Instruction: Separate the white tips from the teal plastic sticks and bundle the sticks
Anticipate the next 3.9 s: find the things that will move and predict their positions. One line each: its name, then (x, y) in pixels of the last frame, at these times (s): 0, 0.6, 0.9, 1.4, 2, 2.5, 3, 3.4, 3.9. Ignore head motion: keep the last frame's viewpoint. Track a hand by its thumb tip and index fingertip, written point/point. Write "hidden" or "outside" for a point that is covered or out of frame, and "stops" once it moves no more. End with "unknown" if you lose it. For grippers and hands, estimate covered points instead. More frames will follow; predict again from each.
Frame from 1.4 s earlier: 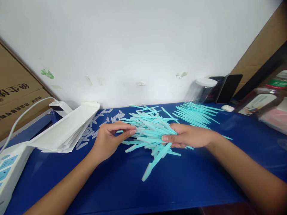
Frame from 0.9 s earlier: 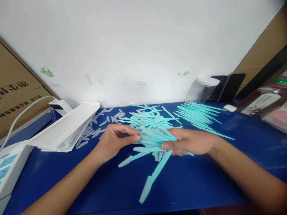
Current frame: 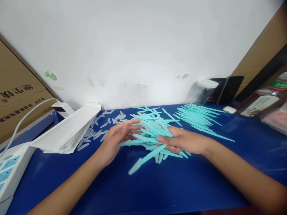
bundle of teal sticks with white tips: (153, 136) (150, 132) (151, 133) (151, 145) (151, 148) (150, 154) (144, 119) hidden hidden
left hand: (128, 120)/(140, 121) (145, 137)/(141, 127) (145, 132)/(141, 123) (156, 148)/(149, 138) (156, 153)/(150, 138) (151, 153)/(145, 138) (117, 114)/(117, 116) (107, 112)/(106, 115) (109, 116)/(108, 117)
right hand: (158, 141)/(162, 144) (153, 136)/(164, 143) (152, 143)/(154, 143) (154, 170)/(157, 159) (152, 168)/(153, 163) (151, 173)/(139, 163) (144, 125)/(147, 117) (148, 121)/(151, 115) (157, 118)/(159, 120)

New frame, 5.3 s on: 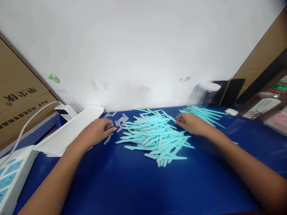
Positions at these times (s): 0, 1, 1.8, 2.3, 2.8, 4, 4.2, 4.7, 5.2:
left hand: (117, 128)/(113, 130) (116, 121)/(115, 123) (116, 121)/(115, 124) (116, 121)/(116, 125) (138, 110)/(138, 110) (133, 114)/(134, 113) (115, 118)/(114, 117) (120, 124)/(126, 118) (123, 126)/(128, 119)
right hand: (175, 122)/(178, 123) (147, 113)/(152, 113) (138, 120)/(141, 118) (141, 114)/(143, 116) (169, 121)/(177, 121) (156, 111)/(155, 113) (167, 109)/(165, 111) (178, 110)/(177, 112) (187, 106)/(187, 108)

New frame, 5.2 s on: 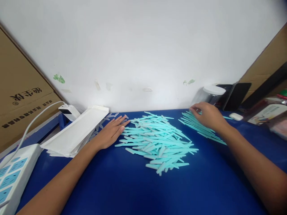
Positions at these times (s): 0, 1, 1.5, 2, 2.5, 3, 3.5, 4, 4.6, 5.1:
bundle of bare teal sticks: (192, 122) (193, 121) (189, 117) (185, 110) (186, 109) (186, 109) (186, 109) (185, 109) (188, 109) (187, 108)
left hand: (125, 128)/(130, 121) (119, 124)/(117, 121) (119, 124)/(116, 127) (119, 125)/(116, 128) (122, 128)/(116, 123) (120, 130)/(119, 128) (117, 137)/(115, 134) (120, 136)/(117, 133) (131, 118)/(131, 116) (121, 118)/(119, 115)
right hand: (190, 110)/(190, 112) (192, 127)/(196, 129) (190, 123)/(192, 124) (185, 116)/(187, 117) (185, 115)/(188, 115) (186, 115)/(188, 115) (186, 115)/(189, 116) stops

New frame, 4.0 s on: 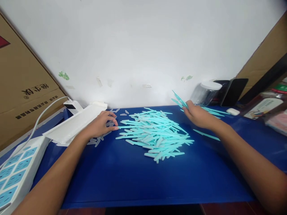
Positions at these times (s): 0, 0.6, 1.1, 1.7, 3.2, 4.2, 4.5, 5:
bundle of bare teal sticks: (182, 104) (184, 104) (184, 102) (184, 103) (184, 103) (175, 111) (167, 123) (164, 124)
left hand: (121, 129)/(118, 126) (131, 113)/(131, 111) (121, 113)/(120, 110) (124, 116)/(126, 114) (118, 124)/(114, 128) (130, 104)/(127, 117) (138, 112)/(132, 125) (141, 116)/(132, 129)
right hand: (182, 109)/(186, 110) (183, 109)/(187, 110) (184, 108)/(187, 109) (184, 108)/(188, 109) (183, 108)/(188, 110) (175, 114)/(182, 120) (172, 127)/(185, 133) (171, 129)/(185, 134)

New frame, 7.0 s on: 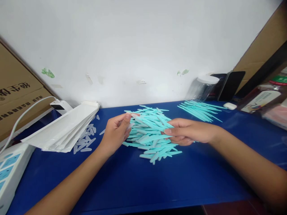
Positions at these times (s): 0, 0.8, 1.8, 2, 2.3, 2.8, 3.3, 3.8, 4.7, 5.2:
bundle of bare teal sticks: (158, 125) (157, 130) (157, 127) (156, 126) (158, 119) (159, 117) (158, 118) (156, 119) (158, 118) (160, 117)
left hand: (134, 114)/(137, 121) (136, 119)/(141, 128) (134, 113)/(135, 119) (131, 113)/(133, 119) (136, 115)/(136, 120) (136, 116)/(130, 126) (141, 120)/(135, 129) (133, 114)/(132, 128) (138, 121)/(135, 131) (132, 118)/(133, 127)
right hand: (165, 132)/(182, 135) (168, 137)/(183, 141) (165, 134)/(182, 137) (164, 132)/(180, 135) (161, 126)/(176, 130) (159, 125)/(166, 129) (157, 126)/(165, 131) (156, 127)/(167, 131) (158, 126)/(167, 130) (159, 125)/(170, 129)

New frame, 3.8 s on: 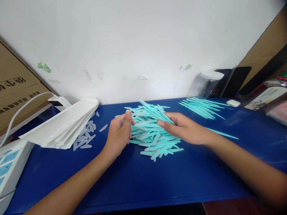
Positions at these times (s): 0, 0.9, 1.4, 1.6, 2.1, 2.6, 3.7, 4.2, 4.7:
bundle of bare teal sticks: (157, 115) (160, 115) (162, 114) (162, 113) (159, 117) (159, 120) (157, 122) (157, 127) (155, 135)
handful of translucent white tips: (123, 122) (127, 123) (127, 123) (128, 127) (128, 121) (131, 122) hidden hidden hidden
left hand: (133, 110)/(132, 125) (139, 118)/(135, 128) (133, 114)/(133, 124) (136, 119)/(136, 122) (138, 115)/(138, 120) (139, 118)/(140, 126) (140, 119)/(123, 132) (141, 124)/(122, 136) (141, 141)/(116, 147)
right hand: (157, 124)/(168, 128) (159, 123)/(169, 128) (160, 122)/(172, 126) (160, 122)/(171, 125) (161, 126)/(174, 128) (162, 129)/(176, 130) (165, 131)/(177, 133) unknown

